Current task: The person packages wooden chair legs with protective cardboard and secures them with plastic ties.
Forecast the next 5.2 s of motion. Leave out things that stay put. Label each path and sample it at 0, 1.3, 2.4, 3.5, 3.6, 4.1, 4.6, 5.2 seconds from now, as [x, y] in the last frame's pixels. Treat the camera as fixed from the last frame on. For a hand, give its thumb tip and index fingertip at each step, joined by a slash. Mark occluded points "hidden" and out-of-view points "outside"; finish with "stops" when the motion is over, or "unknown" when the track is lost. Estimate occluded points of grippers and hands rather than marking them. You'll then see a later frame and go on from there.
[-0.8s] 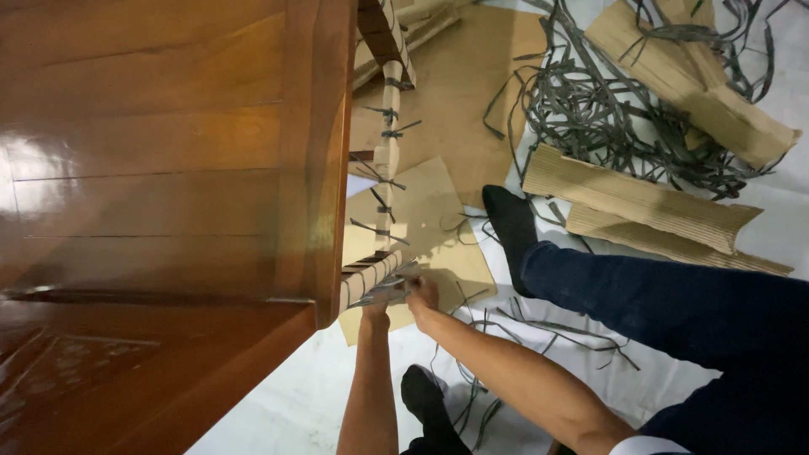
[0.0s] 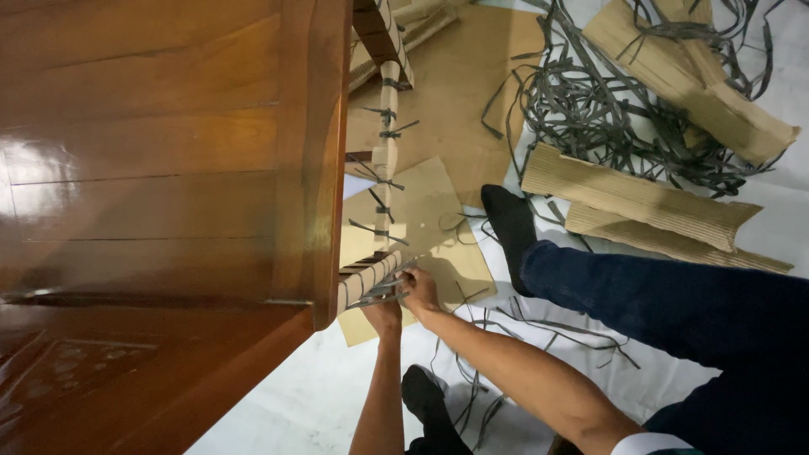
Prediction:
polished wooden chair: [187, 217] [187, 217] [117, 193] [163, 164] [167, 162] [169, 166] [127, 204] [164, 164]
left hand: [393, 280]/[385, 277] [425, 325]/[420, 324] outside outside outside outside outside outside
right hand: [399, 273]/[399, 273] [443, 241]/[442, 242] [311, 164]/[326, 169] [286, 11]/[283, 13] [293, 6]/[289, 7] [297, 40]/[297, 17] [178, 129]/[196, 119] outside

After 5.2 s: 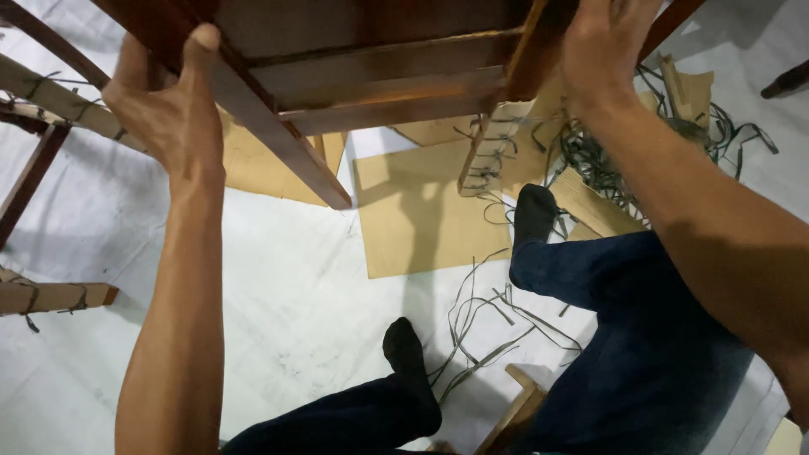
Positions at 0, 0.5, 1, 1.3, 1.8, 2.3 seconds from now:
polished wooden chair: [373, 57] [393, 55] [392, 56] [388, 55] [361, 51] [314, 47]
left hand: [212, 26]/[187, 23] [251, 58]/[220, 54] [261, 78]/[227, 78] [259, 98]/[219, 79] [248, 133]/[198, 97] [306, 192]/[290, 179]
right hand: outside/[598, 2] outside outside outside outside [719, 251]/[697, 252]

